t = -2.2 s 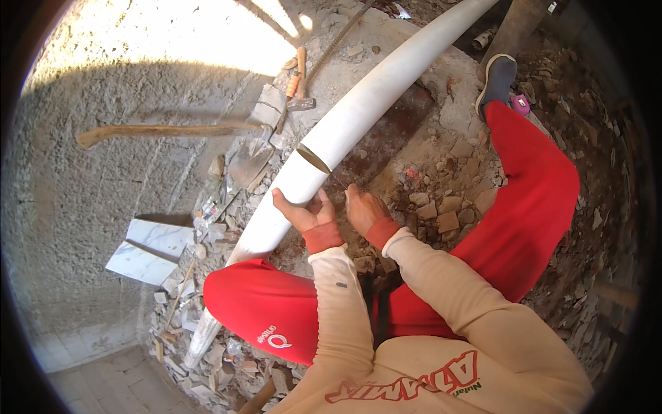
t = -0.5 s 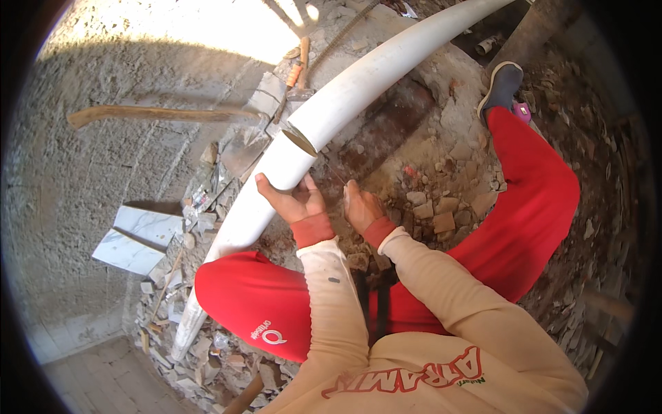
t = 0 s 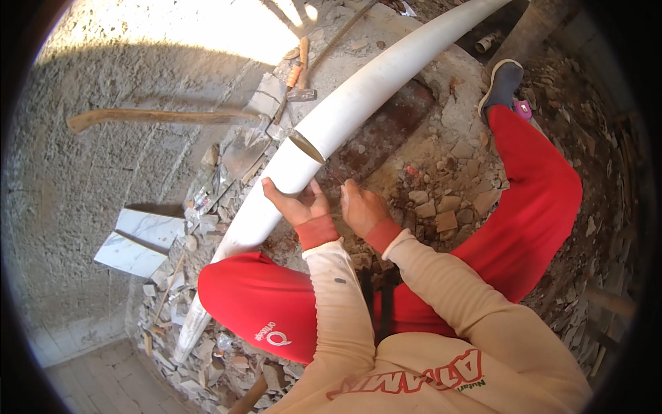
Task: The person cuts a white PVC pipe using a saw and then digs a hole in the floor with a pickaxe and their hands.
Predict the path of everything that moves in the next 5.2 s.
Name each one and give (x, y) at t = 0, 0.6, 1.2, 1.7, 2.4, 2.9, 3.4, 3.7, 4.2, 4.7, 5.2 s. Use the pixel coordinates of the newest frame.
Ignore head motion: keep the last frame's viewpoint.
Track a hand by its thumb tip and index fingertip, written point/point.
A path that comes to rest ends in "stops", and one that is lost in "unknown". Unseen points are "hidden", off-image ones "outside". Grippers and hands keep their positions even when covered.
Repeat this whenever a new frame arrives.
long white PVC pipe: (379, 78) (378, 84) (374, 79) (384, 75) (389, 83) (378, 93) (385, 89) (385, 94) (387, 100) stops
short white PVC pipe piece: (242, 236) (243, 240) (241, 235) (242, 236) (251, 236) (250, 243) (254, 238) (258, 238) (262, 242) (251, 248) (248, 254)
thin hacksaw blade: (329, 172) (336, 179) (336, 174) (329, 167) (325, 163) (335, 183) (330, 164) (338, 174) (339, 181) (336, 179) (336, 176)
left hand: (263, 181)/(276, 169) (264, 182)/(278, 171) (261, 181)/(274, 169) (265, 179)/(279, 170) (274, 181)/(288, 173) (272, 183)/(286, 177) (278, 179)/(292, 175) (283, 181)/(296, 177) (318, 174)/(320, 178) (318, 192)/(301, 170) (322, 197)/(306, 176)
right hand: (345, 195)/(350, 191) (353, 202)/(359, 202) (354, 200)/(362, 200) (356, 194)/(354, 187) (345, 185)/(344, 182) (351, 199)/(350, 194) (349, 187)/(350, 184) (357, 194)/(356, 195) stops

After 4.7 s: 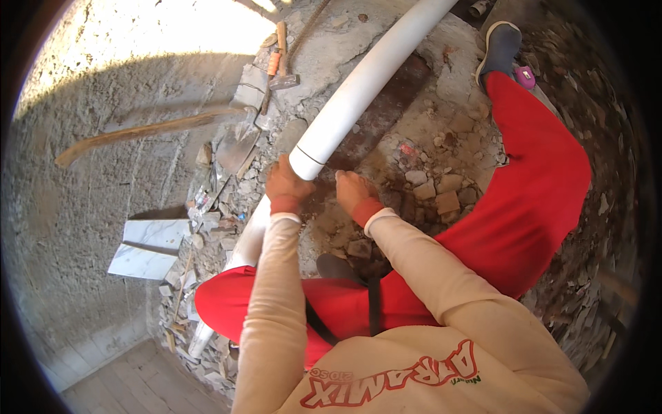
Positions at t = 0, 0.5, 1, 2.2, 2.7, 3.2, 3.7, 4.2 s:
long white PVC pipe: (368, 78) (372, 80) (368, 80) (380, 58) (373, 61) (379, 64) (364, 76) (371, 80)
short white PVC pipe piece: (248, 246) (245, 252) (236, 256) (239, 257) (227, 266) (231, 260) (237, 257) (235, 256)
thin hacksaw blade: (326, 167) (325, 164) (330, 168) (331, 165) (334, 168) (321, 155) (328, 171) (340, 182)
left hand: (310, 182)/(290, 161) (314, 187)/(296, 167) (306, 186)/(313, 172) (316, 190)/(299, 166) (316, 193)/(301, 171) (316, 191)/(302, 168) (314, 196)/(303, 171) (314, 200)/(306, 174)
right hand: (344, 180)/(344, 182) (348, 183)/(348, 182) (346, 181)/(345, 177) (349, 180)/(351, 177) (353, 180)/(354, 180) (339, 171)/(342, 170) (346, 182)/(346, 179) (357, 193)/(357, 196)

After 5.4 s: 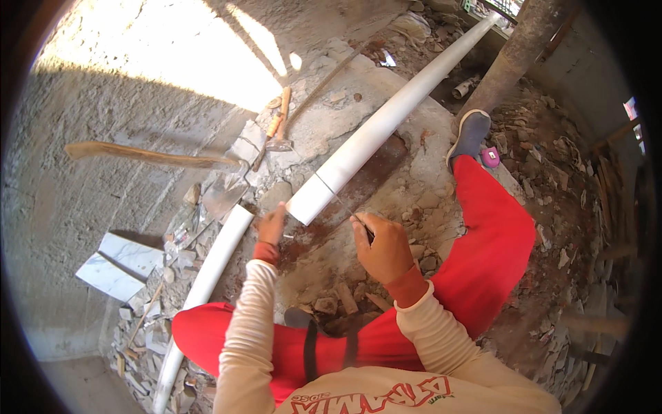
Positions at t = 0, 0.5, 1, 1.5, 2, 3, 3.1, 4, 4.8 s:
long white PVC pipe: (388, 118) (401, 119) (394, 114) (407, 109) (416, 112) (429, 102) (434, 101) (358, 93) (284, 239)
left hand: (275, 207)/(275, 214) (314, 218)/(306, 219) (308, 211)/(306, 223) (288, 199)/(299, 202) (278, 202)/(287, 201) (270, 210)/(284, 210) (273, 209)/(284, 209) (190, 265)/(178, 259) (201, 317)/(211, 318)
right hand: (353, 226)/(352, 225) (363, 223)/(361, 216) (455, 207)/(449, 200) (518, 262)/(518, 260) (515, 258)/(517, 258) (480, 168)/(497, 152) (480, 168)/(495, 151) (484, 92)/(481, 94) (392, 112)/(384, 121)

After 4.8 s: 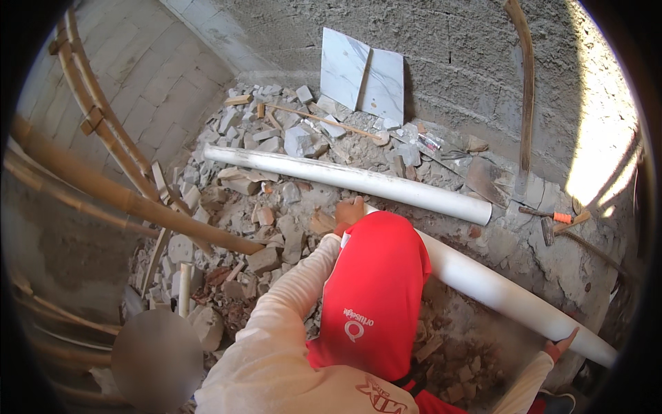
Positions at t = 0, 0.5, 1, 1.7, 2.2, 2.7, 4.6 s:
long white PVC pipe: (491, 290) (471, 293) (507, 310) (452, 283) (449, 246) (445, 203) (446, 269)
left hand: (359, 197)/(359, 207) (326, 196)/(322, 203) (366, 228)/(350, 201) (360, 238)/(339, 242) (387, 199)/(362, 219) (382, 166)/(364, 177) (267, 167)/(269, 165)
right hand: (578, 325)/(569, 319) (552, 326)/(545, 319) (487, 291)/(484, 287) (512, 315)/(523, 308) (525, 280)/(519, 276) (538, 244)/(528, 239) (521, 301)/(516, 298)

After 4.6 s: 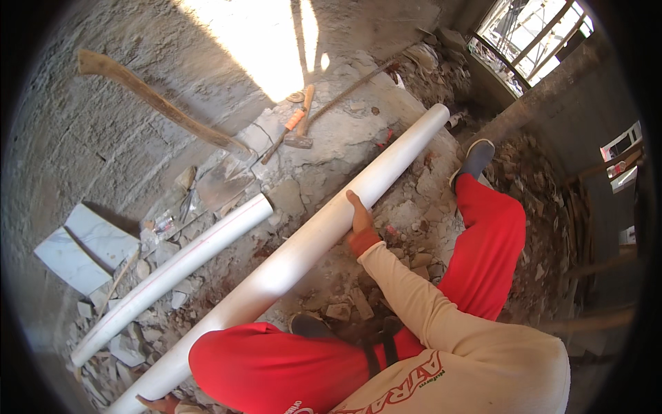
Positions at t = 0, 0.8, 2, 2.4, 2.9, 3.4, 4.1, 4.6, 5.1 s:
long white PVC pipe: (284, 267) (257, 300) (266, 284) (267, 286) (264, 293) (265, 299) (266, 303) (273, 311) (279, 308)
left hand: (144, 389)/(143, 384) (154, 393)/(136, 399) (155, 376)/(150, 374) (153, 380)/(151, 376) (151, 384)/(152, 377) (162, 389)/(147, 395) (172, 393)/(152, 400) (186, 392)/(169, 403) (196, 394)/(172, 403)
right hand: (347, 197)/(344, 199) (294, 252)/(295, 255) (316, 229)/(317, 238) (319, 229)/(318, 239) (331, 225)/(325, 234) (332, 222)/(329, 231) (329, 223)/(332, 235) (331, 228)/(334, 238) (327, 236)/(335, 246)

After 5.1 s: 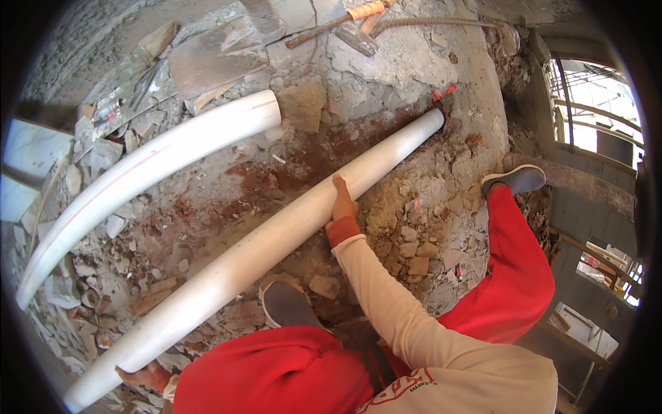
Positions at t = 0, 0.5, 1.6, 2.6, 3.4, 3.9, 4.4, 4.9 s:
long white PVC pipe: (250, 259) (254, 239) (298, 263) (264, 131) (291, 137) (293, 134) (302, 135) (319, 134)
left hand: (140, 350)/(117, 363) (90, 355)/(76, 360) (117, 370)/(106, 357) (98, 289)/(111, 265) (199, 228)/(163, 192) (213, 225)/(185, 181) (211, 222)/(186, 182) (210, 232)/(183, 187)
right hand: (337, 177)/(337, 188) (306, 190)/(319, 206) (359, 222)/(365, 209) (381, 130)/(375, 130) (398, 173)/(387, 170) (438, 138)/(431, 138) (405, 17)/(405, 17) (361, 12)/(361, 9)

